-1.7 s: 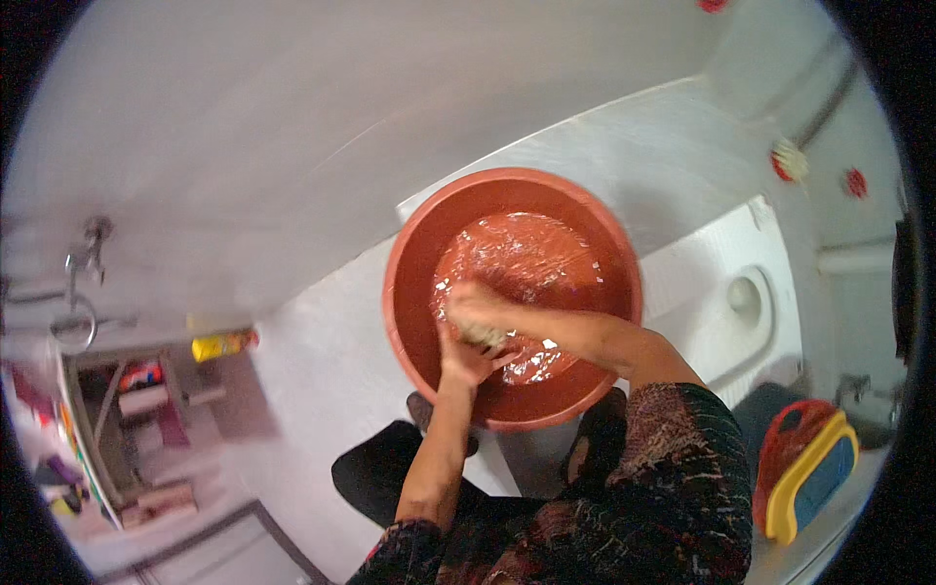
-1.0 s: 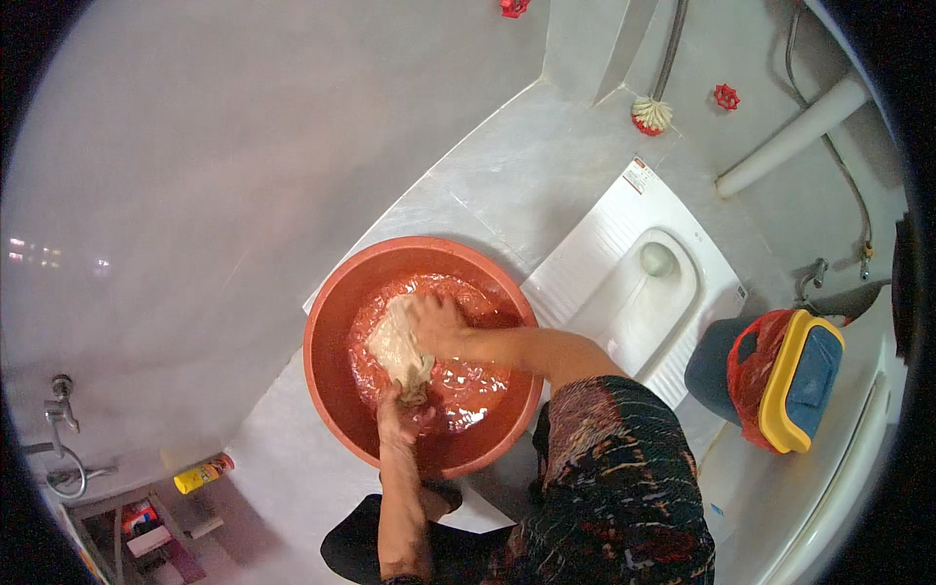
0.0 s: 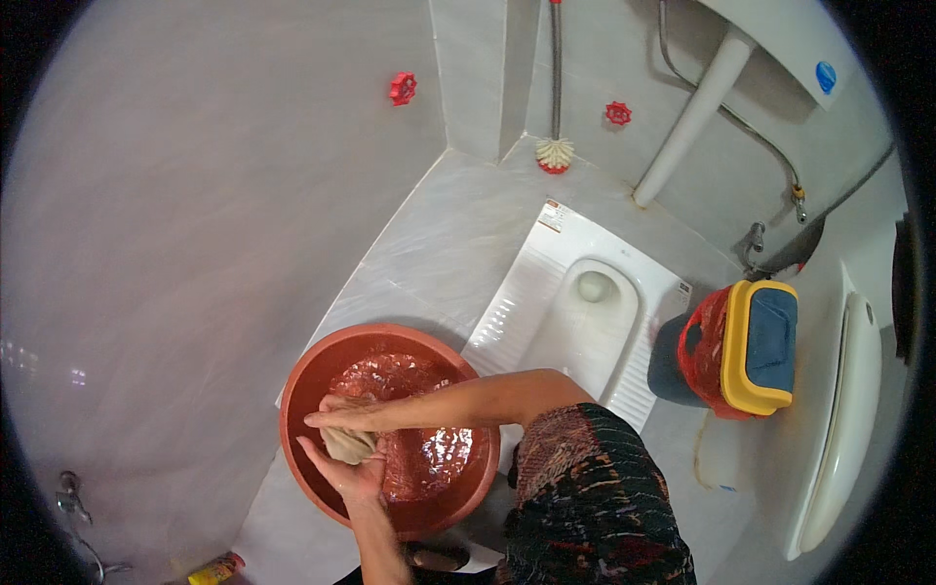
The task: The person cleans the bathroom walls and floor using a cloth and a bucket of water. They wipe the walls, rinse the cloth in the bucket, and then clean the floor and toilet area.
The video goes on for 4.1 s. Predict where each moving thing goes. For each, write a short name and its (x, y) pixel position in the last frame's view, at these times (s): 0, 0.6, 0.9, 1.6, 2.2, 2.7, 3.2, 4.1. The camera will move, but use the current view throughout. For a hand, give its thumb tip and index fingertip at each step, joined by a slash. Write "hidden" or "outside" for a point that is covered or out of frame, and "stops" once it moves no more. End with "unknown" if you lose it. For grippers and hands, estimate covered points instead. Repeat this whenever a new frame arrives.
beige cloth: (350, 437) (356, 448) (365, 432) (360, 438) (399, 448) (392, 409) (357, 448) (311, 514)
red-brown plastic basin: (389, 430) (389, 430) (389, 430) (389, 430) (389, 430) (389, 430) (385, 434) (341, 469)
left hand: (299, 435)/(334, 411) (373, 443)/(375, 432) (390, 425)/(385, 423) (347, 431)/(366, 415) (426, 439)/(428, 442) (411, 418)/(403, 416) (365, 469)/(338, 462) (320, 529)/(296, 519)
right hand: (310, 423)/(331, 427) (309, 433)/(295, 431) (322, 414)/(315, 425) (321, 401)/(310, 404) (357, 428)/(359, 443) (366, 393)/(361, 398) (380, 334)/(368, 316) (407, 403)/(383, 389)

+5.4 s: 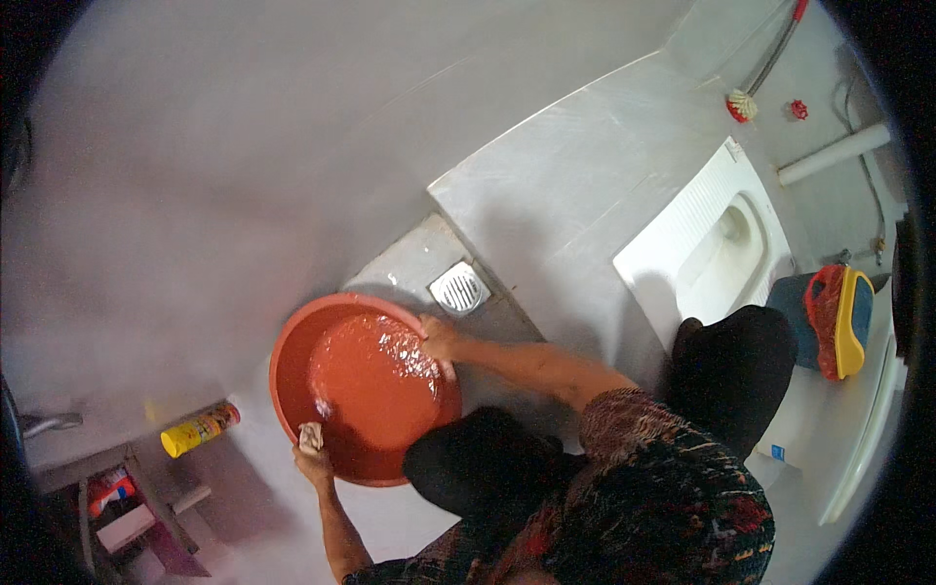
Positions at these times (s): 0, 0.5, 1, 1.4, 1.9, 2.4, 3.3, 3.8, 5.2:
beige cloth: (312, 437) (358, 279) (500, 94) (638, 56) (686, 48) (718, 53) (846, 152) (871, 147) (820, 168)
left hand: (316, 445)/(300, 438) (366, 313)/(349, 278) (424, 107)/(418, 88) (616, 29)/(579, 17) outside outside unknown
right hand: (421, 345)/(419, 325) (367, 275)/(358, 253) (618, 76)/(614, 71) (652, 24)/(632, 25) (704, 19)/(671, 5) (768, 39)/(756, 33) (851, 129)/(848, 123) (862, 120)/(865, 125) (812, 154)/(812, 159)

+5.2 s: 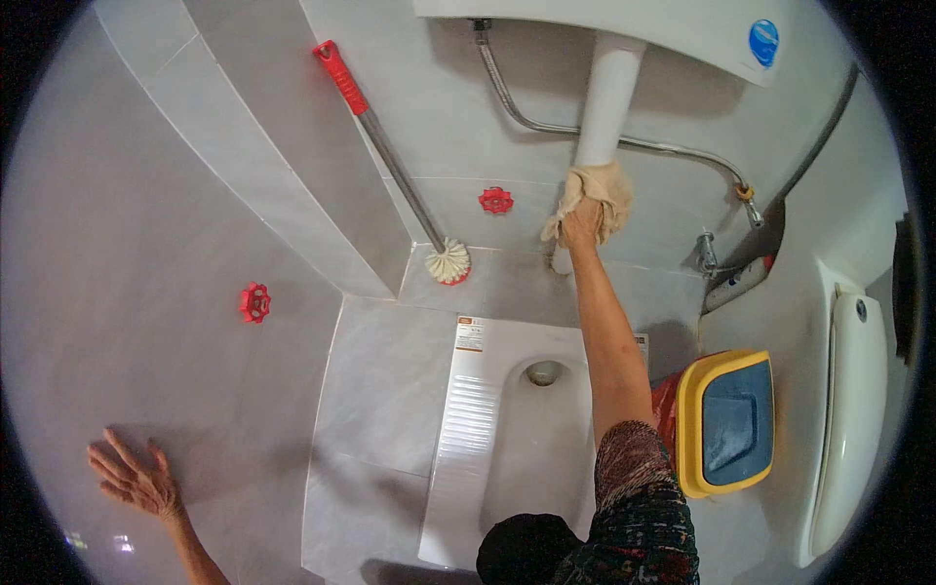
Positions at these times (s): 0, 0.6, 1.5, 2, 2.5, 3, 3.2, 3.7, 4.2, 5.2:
beige cloth: (594, 196) (474, 95) (407, 216) (392, 371) (422, 368) (403, 403) (336, 508) (390, 449) (409, 424) (408, 458)
toilet brush with red grip: (389, 161) (389, 161) (377, 186) (362, 394) (382, 427) (370, 457) (381, 456) (386, 422) (403, 436) (385, 456)
right hand: (570, 197)/(578, 197) (453, 128)/(443, 96) (391, 226)/(393, 216) (370, 388)/(372, 384) (397, 401)/(400, 386) (393, 427)/(386, 422) (346, 536)/(317, 523) (378, 474)/(368, 455) (401, 412)/(400, 407) (404, 465)/(396, 455)

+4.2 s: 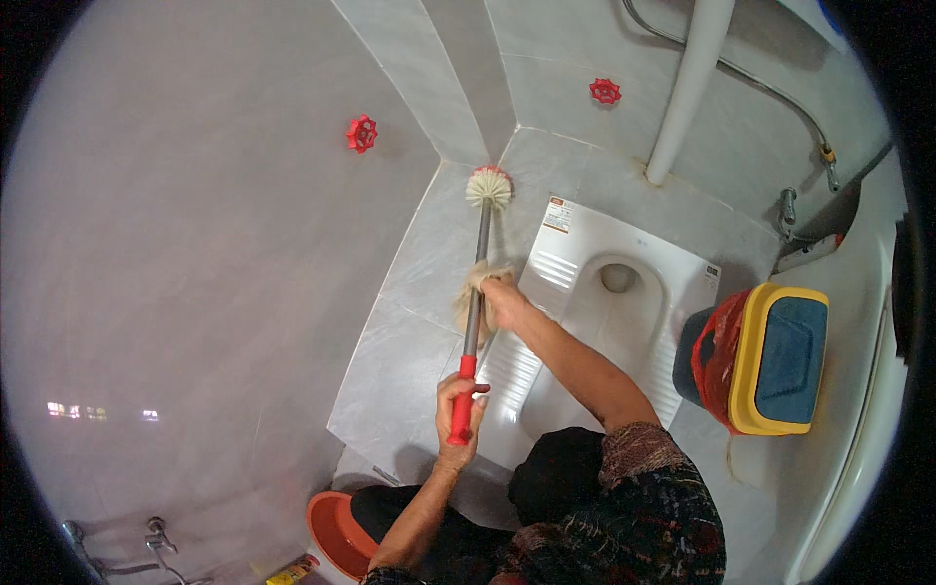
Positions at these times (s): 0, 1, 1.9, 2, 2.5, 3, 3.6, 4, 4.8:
beige cloth: (483, 288) (473, 323) (529, 230) (502, 260) (488, 209) (558, 152) (655, 198) (671, 212) (530, 188)
toilet brush with red grip: (477, 292) (452, 313) (423, 324) (422, 323) (420, 309) stops
left hand: (488, 401)/(476, 382) (475, 422)/(449, 399) (426, 413)/(406, 399) (442, 399)/(416, 380) (518, 338)/(459, 296) (517, 346)/(461, 303) (513, 347)/(456, 300) stops
right hand: (479, 274)/(478, 270) (467, 329)/(462, 318) (506, 256)/(517, 247) (495, 282)/(502, 272) (488, 232)/(490, 223) (539, 163)/(547, 154) (641, 210)/(655, 197) (644, 203)/(670, 205) (532, 215)/(531, 195)

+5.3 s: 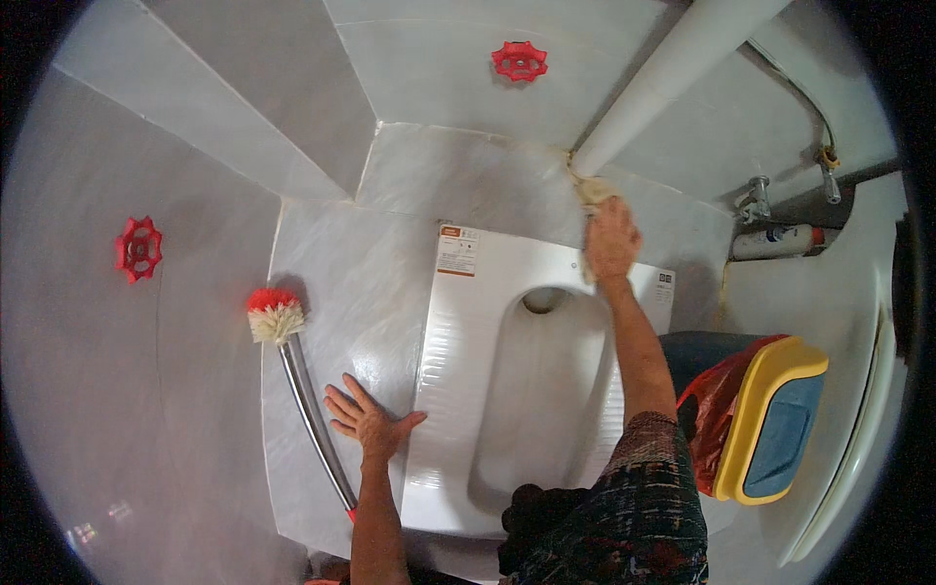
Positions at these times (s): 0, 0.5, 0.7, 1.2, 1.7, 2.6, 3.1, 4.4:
beige cloth: (597, 200) (551, 182) (487, 152) (384, 84) (383, 24) (437, 52) (331, 9) (370, 159)
right hand: (590, 224)/(607, 203) (527, 194)/(550, 180) (463, 184)/(472, 155) (410, 92)/(389, 66) (406, 53)/(389, 40) (434, 71)/(430, 46) (309, 27)/(327, 10) (355, 153)/(367, 137)

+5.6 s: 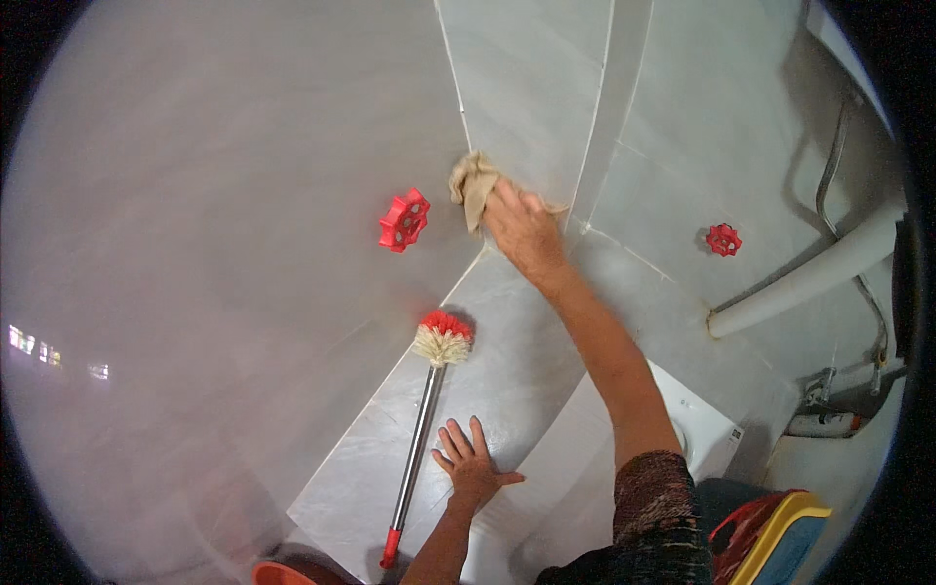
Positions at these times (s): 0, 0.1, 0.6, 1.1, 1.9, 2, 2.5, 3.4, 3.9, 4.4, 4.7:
beige cloth: (478, 187) (484, 220) (505, 205) (484, 268) (629, 261) (640, 275) (594, 307) (480, 422) (489, 437) stops
toilet brush with red grip: (418, 443) (418, 443) (418, 443) (418, 443) (418, 443) (418, 443) (418, 443) (417, 463) (460, 408) (665, 124) (649, 120)
right hand: (500, 220)/(496, 207) (502, 244)/(500, 234) (528, 242)/(523, 224) (493, 290)/(496, 286) (614, 285)/(622, 278) (636, 295)/(644, 288) (586, 338)/(589, 330) (486, 440)/(483, 429) (512, 397)/(514, 382) (649, 190)/(657, 196) (633, 177)/(645, 182)

